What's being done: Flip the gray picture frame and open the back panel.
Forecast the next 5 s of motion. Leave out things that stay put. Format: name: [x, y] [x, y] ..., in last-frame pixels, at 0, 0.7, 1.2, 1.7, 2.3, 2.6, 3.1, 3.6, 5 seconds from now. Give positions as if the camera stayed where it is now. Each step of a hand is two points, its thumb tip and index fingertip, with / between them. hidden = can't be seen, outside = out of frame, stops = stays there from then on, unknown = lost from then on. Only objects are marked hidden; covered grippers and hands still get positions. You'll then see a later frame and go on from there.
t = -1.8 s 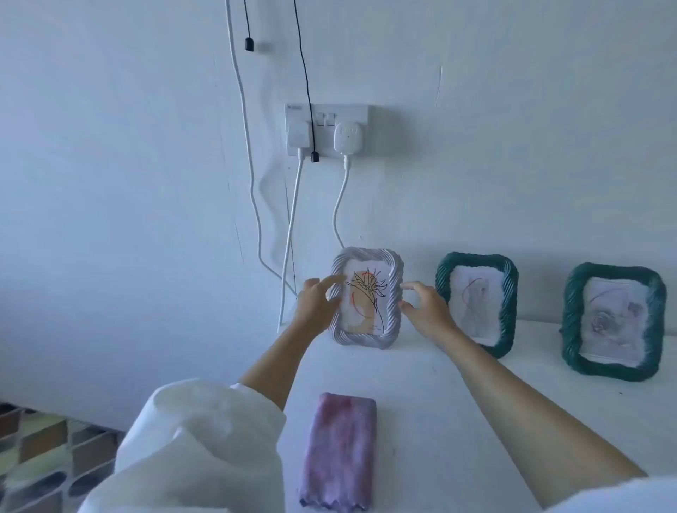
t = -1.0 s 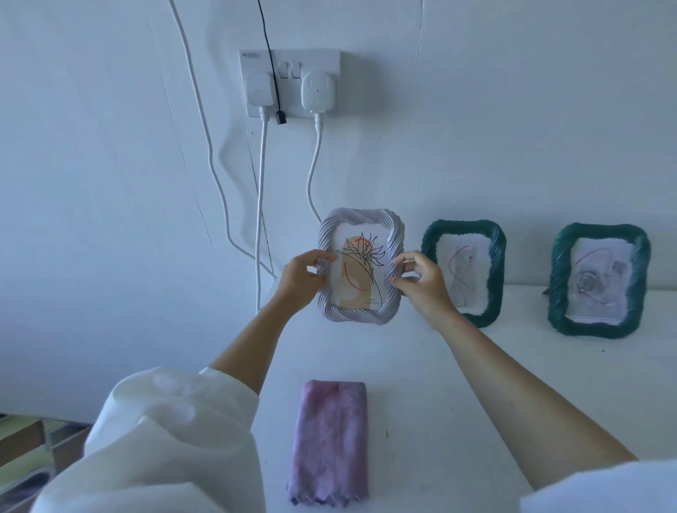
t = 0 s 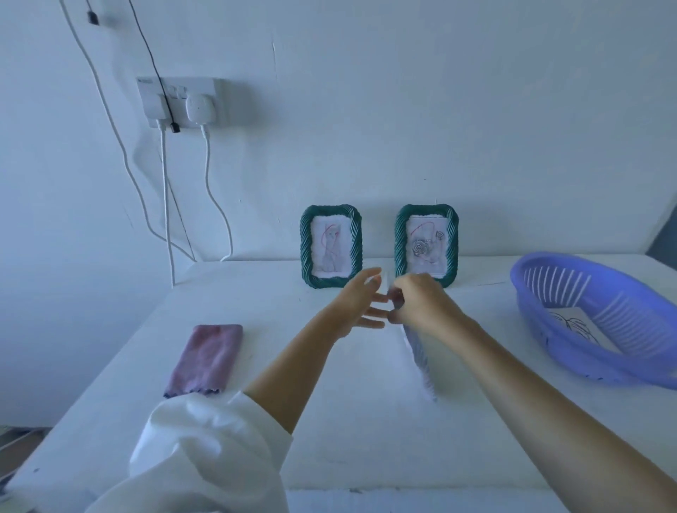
gray picture frame: [416, 349] [379, 364] stops
left hand: [378, 278]/[384, 272] [334, 337]/[333, 324] [343, 319]/[346, 320] [345, 318]/[343, 322] [346, 330]/[340, 334] [350, 382]/[343, 382] [355, 411]/[356, 398] [351, 394]/[352, 389] [348, 358]/[353, 357]
right hand: [389, 313]/[390, 300] [381, 371]/[378, 361] [399, 320]/[393, 318] [394, 323]/[395, 325] [407, 344]/[409, 343] [408, 387]/[412, 385] [412, 407]/[415, 392] [412, 404]/[410, 392] [401, 361]/[404, 355]

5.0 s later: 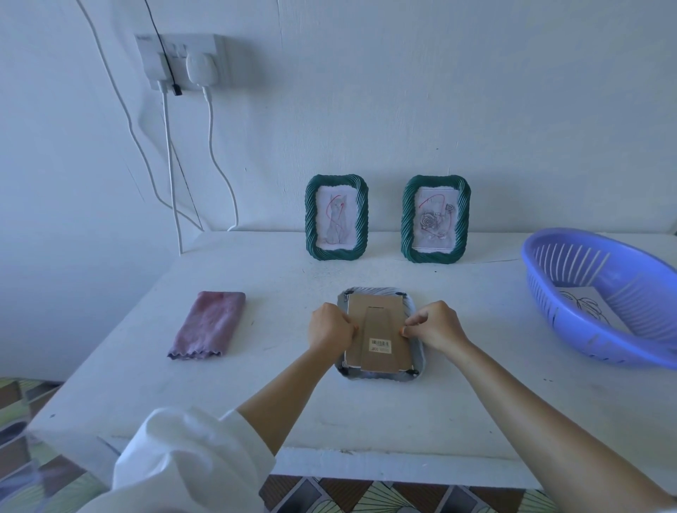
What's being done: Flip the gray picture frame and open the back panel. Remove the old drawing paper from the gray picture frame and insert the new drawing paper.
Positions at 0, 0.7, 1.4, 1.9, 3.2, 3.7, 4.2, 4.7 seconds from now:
brown cardboard back panel: [378, 333] [377, 329] [379, 328] [362, 317] [302, 327] stops
drawing paper with orange flower: hidden hidden [358, 360] [358, 360] [376, 332] [377, 330] [448, 293] [546, 336]
left hand: [347, 328]/[352, 328] [357, 316]/[345, 304] [356, 316]/[353, 308] [338, 305]/[336, 289] [355, 319]/[349, 331] [350, 324]/[351, 316] [409, 282]/[414, 273] [508, 329]/[507, 322]
right hand: [400, 333]/[403, 328] [399, 331]/[402, 327] [400, 331]/[403, 328] [408, 320]/[405, 319] [390, 336]/[396, 316] [391, 337]/[396, 317] [550, 300]/[564, 278] [581, 308]/[594, 304]

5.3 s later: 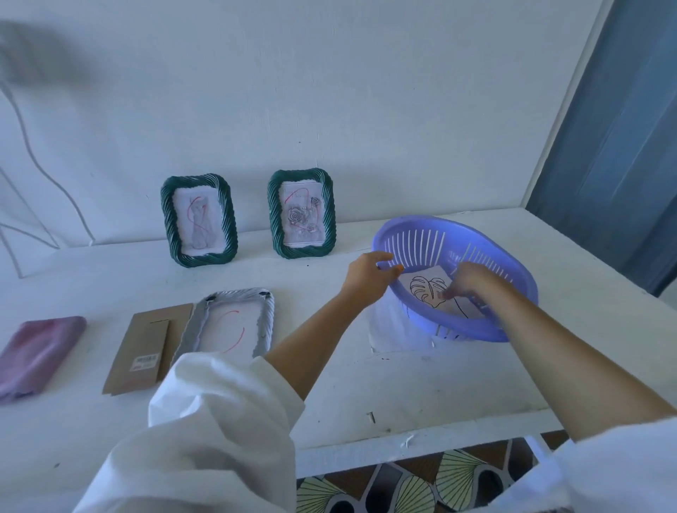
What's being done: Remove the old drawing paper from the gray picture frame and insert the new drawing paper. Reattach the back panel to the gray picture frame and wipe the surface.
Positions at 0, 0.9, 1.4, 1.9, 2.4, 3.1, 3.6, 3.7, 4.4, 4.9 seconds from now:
brown cardboard back panel: [148, 347] [148, 347] [148, 347] [148, 347] [148, 347] [148, 347] [159, 347] [162, 347] [156, 343] [199, 313]
drawing paper with monstera leaf: [435, 293] [370, 244] [239, 319] [242, 336] [237, 336] [233, 337] [229, 337] [229, 337] [224, 338] [190, 368]
left hand: [399, 265]/[390, 255] [352, 211]/[363, 229] [212, 302]/[215, 312] [205, 326]/[203, 326] [204, 329]/[195, 329] [214, 324]/[209, 315] [150, 316]/[150, 303] [150, 329]/[133, 320] [159, 340]/[155, 316] [198, 310]/[197, 282]
right hand: [438, 299]/[457, 288] [360, 231]/[369, 239] [251, 321]/[254, 311] [249, 324]/[261, 320] [258, 325]/[265, 320] [259, 322]/[262, 314] [259, 328]/[258, 319] [258, 327]/[259, 318] [259, 327]/[260, 317] [226, 296]/[231, 294]

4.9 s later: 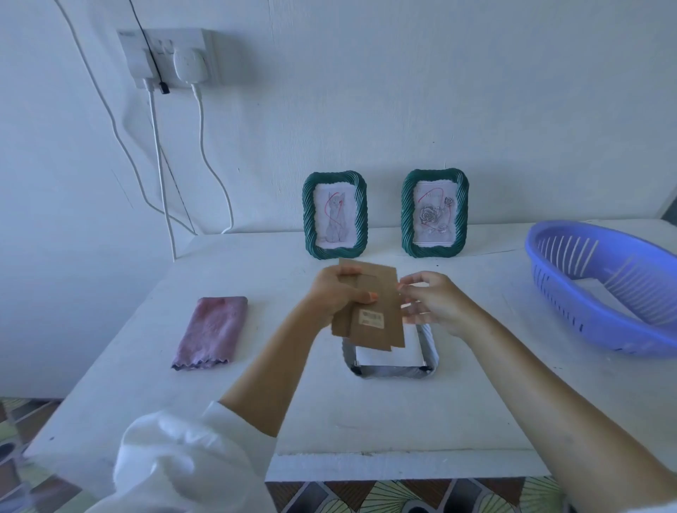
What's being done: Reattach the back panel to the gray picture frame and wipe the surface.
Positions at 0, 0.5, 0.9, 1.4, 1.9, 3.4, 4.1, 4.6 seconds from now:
gray picture frame: [390, 344] [390, 344] [390, 344] [390, 344] [390, 344] [389, 332] stops
brown cardboard back panel: [369, 304] [392, 326] [391, 328] [391, 330] [388, 328] [387, 330] stops
left hand: [375, 300]/[361, 274] [397, 312]/[362, 292] [394, 319]/[360, 292] [394, 320]/[360, 294] [392, 318]/[360, 292] [357, 364]/[358, 354] [354, 317]/[360, 316] [356, 286]/[358, 283]
right hand: [394, 289]/[398, 287] [408, 317]/[410, 312] [408, 316]/[412, 309] [405, 316]/[408, 307] [403, 315]/[408, 312] [414, 349]/[420, 339] [409, 322]/[413, 309] [406, 286]/[404, 281]

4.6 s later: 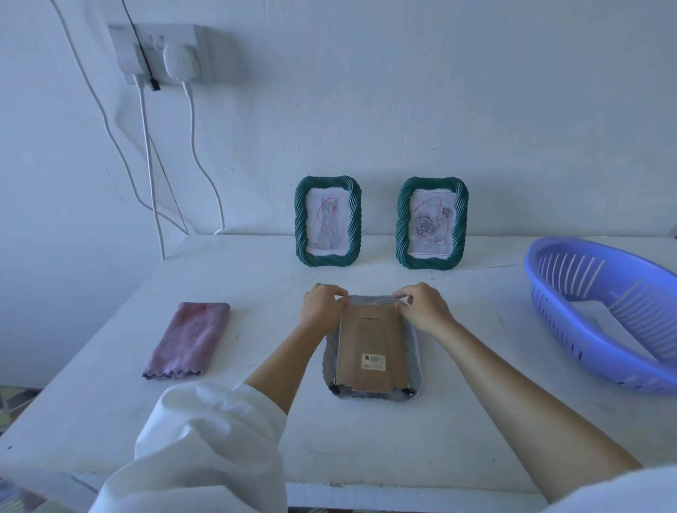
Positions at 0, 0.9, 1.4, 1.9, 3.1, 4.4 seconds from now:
gray picture frame: [372, 348] [373, 349] [373, 347] [370, 347] [404, 328] [364, 348]
brown cardboard back panel: [371, 348] [372, 349] [371, 349] [369, 351] [401, 330] hidden
left hand: [343, 297]/[346, 294] [346, 301]/[346, 300] [338, 342]/[338, 339] [344, 391]/[343, 376] [336, 330]/[336, 322] [327, 334]/[330, 325]
right hand: [396, 301]/[394, 294] [394, 310]/[393, 307] [404, 355]/[401, 349] [400, 391]/[403, 376] [445, 319]/[438, 330] [396, 338]/[396, 329]

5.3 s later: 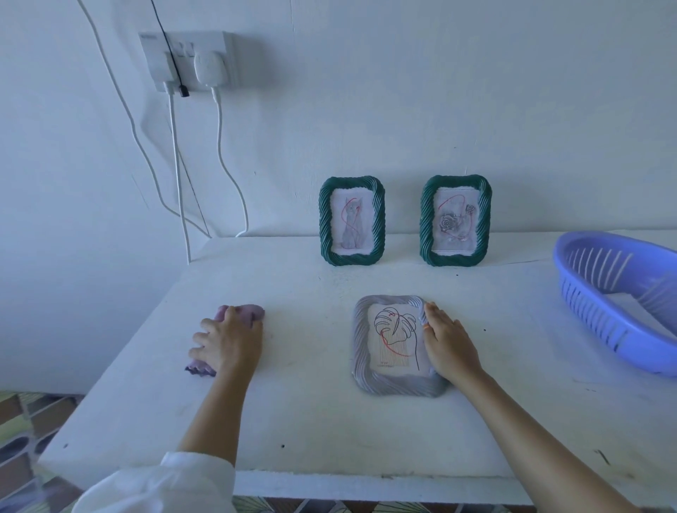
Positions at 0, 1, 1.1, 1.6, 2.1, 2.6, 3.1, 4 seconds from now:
folded pink-purple cloth: [227, 336] [420, 302] [415, 316] [420, 324] [417, 321] [418, 323] [418, 324] [433, 321]
left hand: [250, 322]/[235, 321] [360, 311]/[358, 294] stops
right hand: [428, 322]/[428, 300] [407, 295]/[403, 285] [391, 318]/[387, 300] [406, 328]/[393, 304] [397, 322]/[386, 301] [388, 324]/[378, 304] [392, 331]/[381, 314] [415, 311]/[403, 299]

